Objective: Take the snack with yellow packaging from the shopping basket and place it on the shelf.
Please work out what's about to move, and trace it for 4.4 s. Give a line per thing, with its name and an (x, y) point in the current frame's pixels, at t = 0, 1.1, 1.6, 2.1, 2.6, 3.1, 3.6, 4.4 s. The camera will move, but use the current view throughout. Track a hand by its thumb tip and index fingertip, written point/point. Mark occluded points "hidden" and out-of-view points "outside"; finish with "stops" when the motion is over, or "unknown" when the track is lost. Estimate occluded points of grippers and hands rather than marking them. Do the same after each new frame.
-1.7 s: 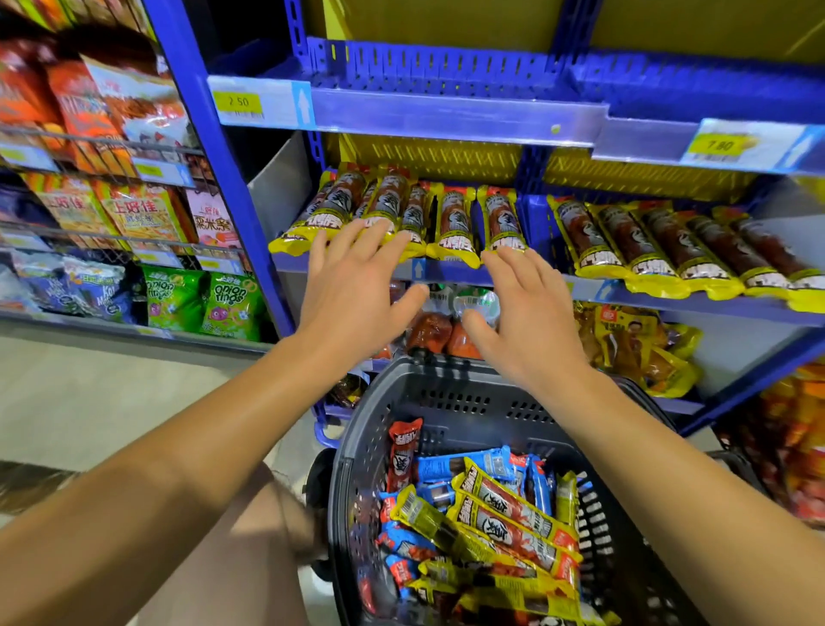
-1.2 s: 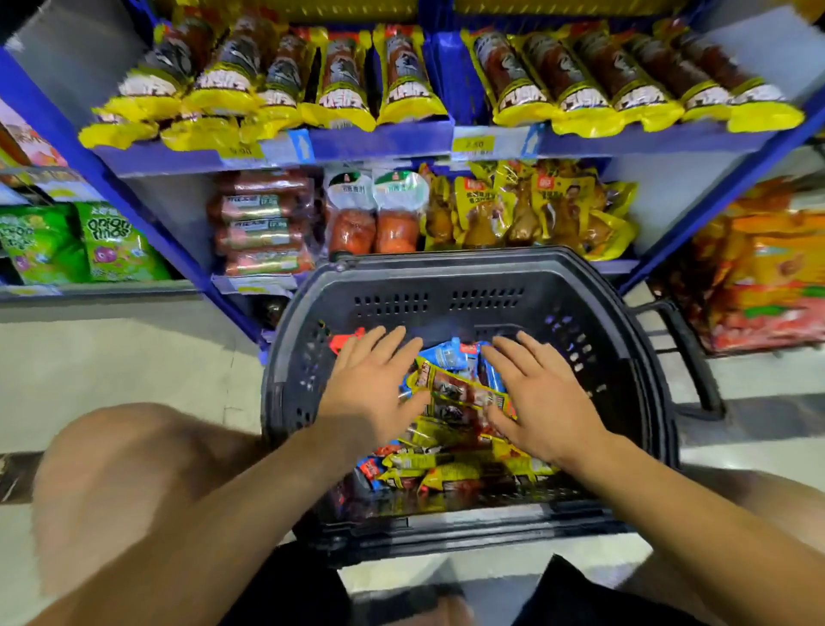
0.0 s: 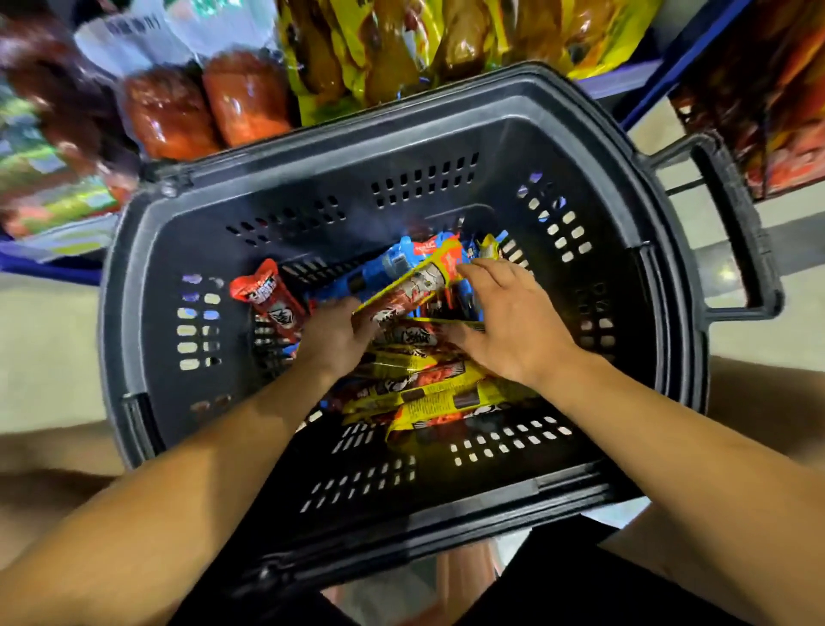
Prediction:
yellow sausage snack pack: (410, 289) (495, 276) (488, 261) (444, 209) outside outside outside outside
yellow sausage snack pack: (412, 334) (413, 341) (393, 298) (264, 331) outside hidden hidden hidden
left hand: (374, 320)/(360, 312) (402, 337)/(395, 302) (365, 326)/(344, 317) (256, 412)/(286, 380) outside outside outside outside
right hand: (443, 323)/(461, 261) (495, 262)/(487, 269) (475, 277)/(481, 250) (434, 333)/(442, 253) unknown

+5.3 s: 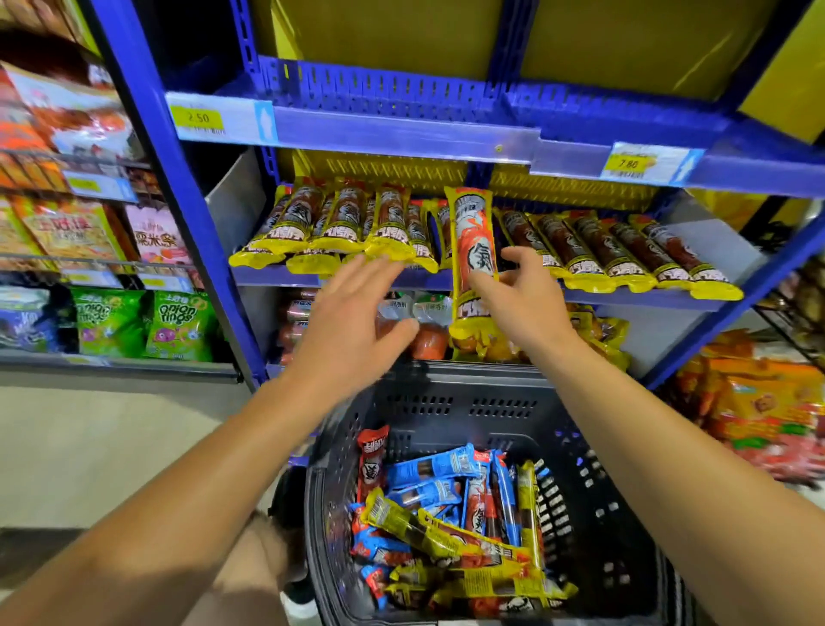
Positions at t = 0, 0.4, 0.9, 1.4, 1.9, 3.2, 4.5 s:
yellow sausage snack pack: (473, 258) (438, 235) (439, 231) (438, 225) (438, 223) hidden hidden
yellow sausage snack pack: (412, 527) (412, 527) (412, 527) (412, 527) (412, 527) (412, 527) (487, 472)
left hand: (417, 317)/(401, 255) (395, 288)/(384, 222) (392, 295)/(378, 233) (394, 300)/(378, 239) (394, 299)/(380, 241) (447, 531)/(432, 497) (494, 521)/(479, 472)
right hand: (470, 268)/(498, 247) (443, 223)/(466, 222) (439, 302)/(449, 256) (441, 265)/(444, 226) (447, 253)/(446, 227) (512, 518)/(515, 464) (528, 438)/(528, 446)

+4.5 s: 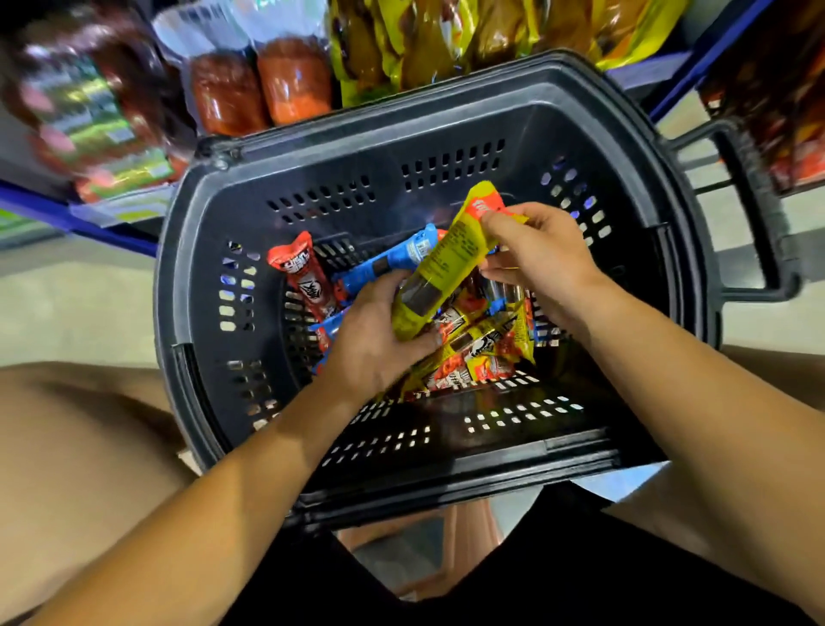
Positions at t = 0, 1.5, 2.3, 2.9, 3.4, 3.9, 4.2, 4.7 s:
yellow sausage snack pack: (447, 261) (500, 264) (544, 191) outside outside outside stops
yellow sausage snack pack: hidden (421, 316) (280, 265) outside outside outside outside outside
left hand: (440, 337)/(417, 277) (420, 340)/(403, 328) (321, 426)/(288, 321) (161, 126)/outside (152, 13)/outside (169, 82)/outside (103, 77)/outside (72, 83)/outside
right hand: (478, 214)/(479, 226) (487, 282)/(485, 262) (532, 311)/(557, 212) outside unknown

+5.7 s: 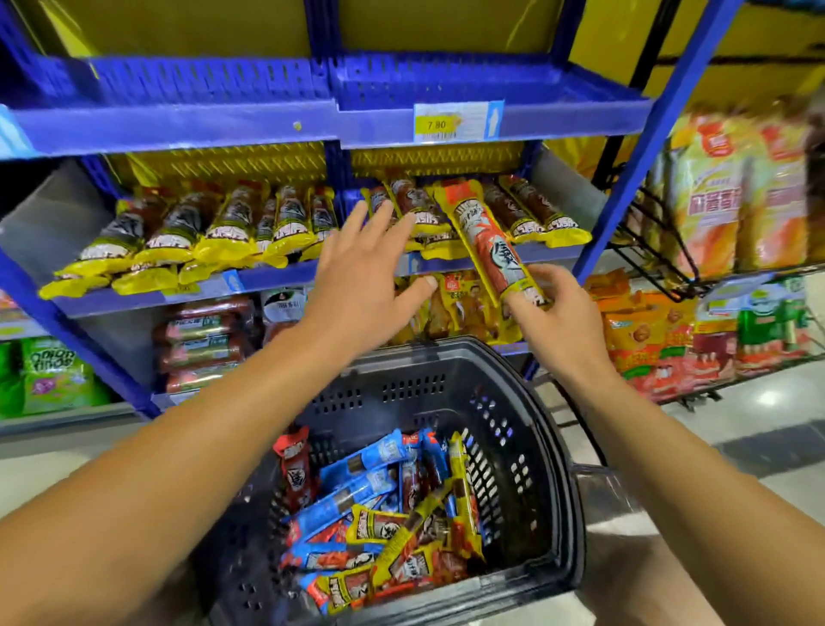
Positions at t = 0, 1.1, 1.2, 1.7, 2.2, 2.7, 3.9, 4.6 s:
yellow sausage snack pack: (491, 252) (459, 210) stops
yellow sausage snack pack: (412, 530) (412, 530) (412, 530) (412, 530) (412, 530) (421, 503) (408, 517) (425, 459)
yellow sausage snack pack: (380, 580) (380, 580) (380, 580) (380, 580) (380, 580) (380, 580) (380, 580) (397, 572)
left hand: (432, 273)/(409, 208) (407, 299)/(388, 235) (404, 305)/(388, 242) (400, 424)/(387, 367) (396, 536)/(385, 523) (408, 541)/(404, 517) (378, 508)/(397, 488) (378, 589)/(378, 562)
right hand: (510, 291)/(521, 268) (459, 272)/(475, 220) (456, 271)/(474, 218) (423, 422)/(436, 368) (435, 494)/(440, 443) (433, 490)/(450, 457) (436, 512)/(437, 498) (445, 461)/(457, 471)

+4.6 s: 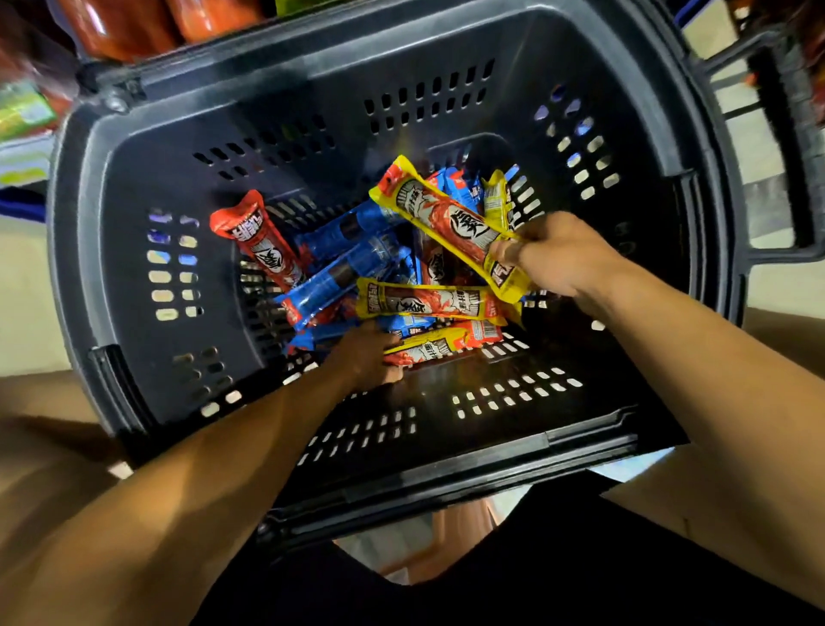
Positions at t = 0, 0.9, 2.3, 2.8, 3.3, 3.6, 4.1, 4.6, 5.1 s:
yellow sausage snack pack: (451, 227) (467, 221) hidden hidden hidden hidden hidden hidden hidden
yellow sausage snack pack: (419, 346) (366, 323) hidden hidden hidden hidden hidden hidden hidden
left hand: (399, 366)/(396, 336) (374, 356)/(381, 323) unknown
right hand: (487, 237)/(504, 245) (498, 252)/(512, 257) unknown

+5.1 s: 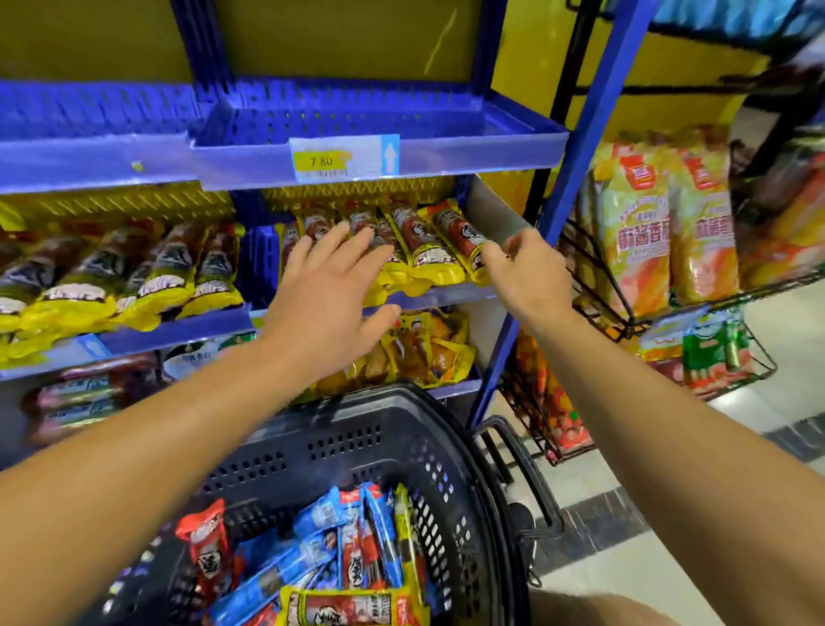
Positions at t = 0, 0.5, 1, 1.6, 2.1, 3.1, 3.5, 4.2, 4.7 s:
yellow sausage snack pack: (351, 608) (351, 608) (351, 608) (351, 608) (351, 608) (343, 539) (442, 505) (469, 490) (451, 499)
yellow sausage snack pack: (410, 542) (410, 542) (410, 542) (410, 542) (410, 542) (410, 542) (410, 542) (414, 549) (376, 541)
left hand: (398, 301)/(388, 239) (399, 309)/(390, 246) (382, 360)/(373, 293) (329, 594)/(324, 520) outside/(323, 582) (344, 599)/(338, 583) (371, 561)/(367, 554) (402, 523)/(399, 522) (368, 520)/(374, 506)
right hand: (490, 239)/(505, 249) (463, 282)/(482, 246) (443, 348)/(464, 286) (363, 586)/(367, 500) (361, 582)/(375, 512) (337, 536)/(344, 535) (422, 500)/(426, 492) (450, 488)/(456, 487) (429, 498)/(439, 493)

